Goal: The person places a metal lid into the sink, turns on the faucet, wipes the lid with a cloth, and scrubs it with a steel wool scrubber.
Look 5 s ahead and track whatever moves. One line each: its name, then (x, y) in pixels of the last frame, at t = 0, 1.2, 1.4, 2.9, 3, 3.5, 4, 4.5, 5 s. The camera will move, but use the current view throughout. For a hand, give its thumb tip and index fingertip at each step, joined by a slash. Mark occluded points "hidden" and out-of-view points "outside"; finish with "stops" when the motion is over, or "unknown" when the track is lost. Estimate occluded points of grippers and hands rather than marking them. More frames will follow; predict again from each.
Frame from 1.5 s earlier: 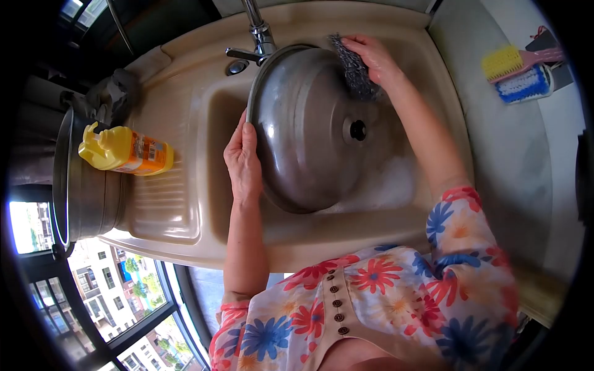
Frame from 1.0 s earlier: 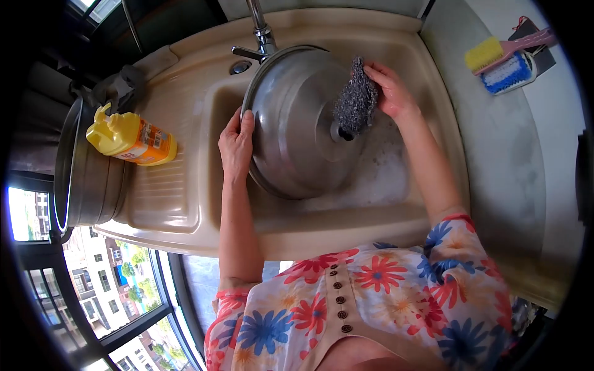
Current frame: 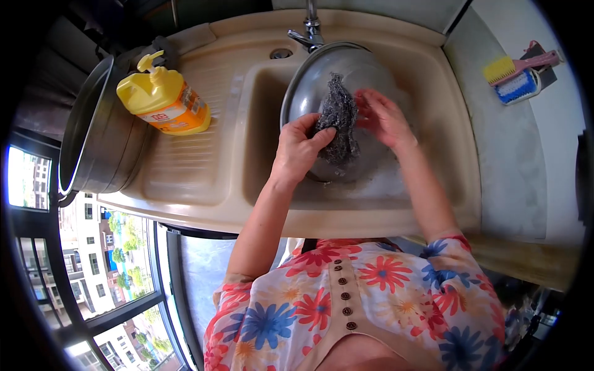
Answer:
gray steel wool scrubber: (338, 121) (193, 89) (190, 87) (344, 78) (366, 59) (370, 58) (366, 64) (338, 78) (334, 85)
left hand: (335, 130)/(335, 121) (153, 31)/(152, 21) (161, 34)/(166, 22) (289, 81)/(299, 91) (289, 81)/(299, 93) (290, 81)/(300, 93) (288, 84)/(294, 101) stops
right hand: (368, 94)/(359, 94) (188, 64)/(181, 60) (184, 59)/(178, 57) (331, 94)/(326, 81) (364, 58)/(364, 51) (363, 50)/(363, 47) (337, 66)/(334, 60) (314, 97)/(308, 90) (310, 109)/(302, 102)

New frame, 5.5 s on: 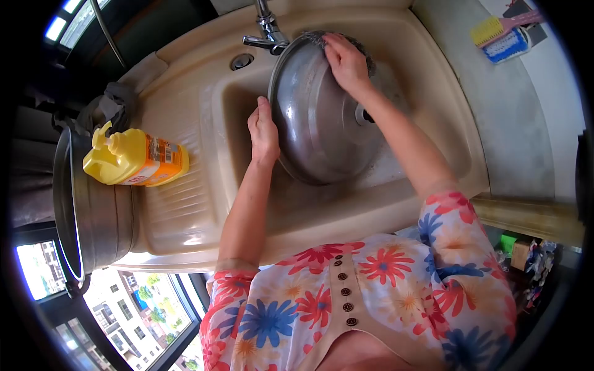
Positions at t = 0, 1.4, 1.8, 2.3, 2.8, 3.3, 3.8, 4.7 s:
domed metal pot lid: (327, 109) (329, 109) (333, 96) (326, 96) (327, 98) (360, 89) (356, 98) (346, 99)
gray steel wool scrubber: (343, 48) (347, 70) (354, 60) (349, 70) (354, 66) (395, 54) (387, 65) (355, 75)
left hand: (261, 95)/(279, 109) (262, 97)/(279, 104) (266, 99)/(284, 104) (256, 98)/(273, 98) (263, 65)/(275, 74) (319, 36)/(321, 51) (309, 71)/(310, 75) (295, 98)/(307, 101)
right hand: (326, 49)/(324, 37) (328, 57)/(329, 53) (344, 59)/(343, 53) (336, 50)/(335, 46) (338, 43)/(336, 39) (376, 23)/(371, 18) (378, 42)/(376, 36) (344, 55)/(342, 48)

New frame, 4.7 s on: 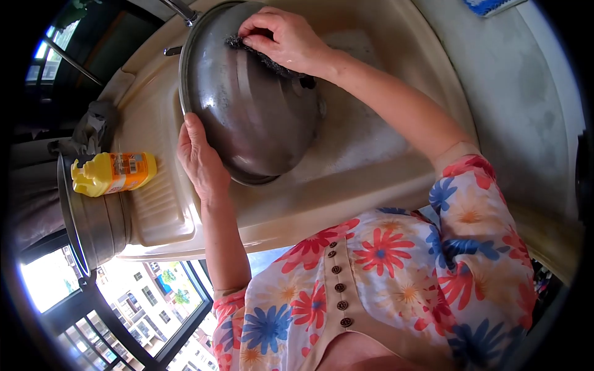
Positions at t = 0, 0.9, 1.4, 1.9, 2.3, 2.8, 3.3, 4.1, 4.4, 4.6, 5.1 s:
domed metal pot lid: (252, 94) (245, 90) (247, 93) (242, 96) stops
gray steel wool scrubber: (266, 60) (269, 60) (261, 80) (257, 123) (257, 112) (261, 80) (259, 84) (265, 62) (251, 115) (264, 68) (258, 80)
left hand: (185, 114)/(209, 107) (189, 113)/(208, 126) (197, 118)/(215, 131) (197, 119)/(215, 127) (195, 120)/(213, 129) stops
right hand: (247, 42)/(245, 35) (249, 37)/(246, 33) (240, 42)/(248, 40) (234, 82)/(239, 75) (233, 71)/(238, 65) (231, 40)/(233, 39) (230, 54)/(235, 53) (235, 28)/(239, 29) (230, 76)/(234, 74) (234, 34)/(237, 34) (227, 48)/(231, 47)

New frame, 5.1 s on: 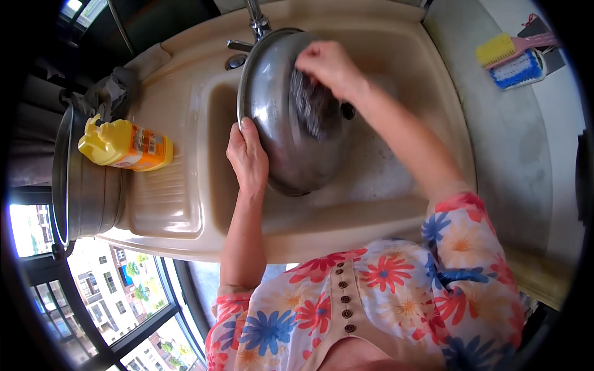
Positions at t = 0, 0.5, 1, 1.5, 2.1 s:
gray steel wool scrubber: (315, 102) (327, 78) (311, 119) (307, 117) (303, 130)
right hand: (295, 63)/(298, 63) (315, 36)/(314, 38) (292, 75)/(297, 72) (295, 64)/(300, 62) (294, 86)/(297, 84)

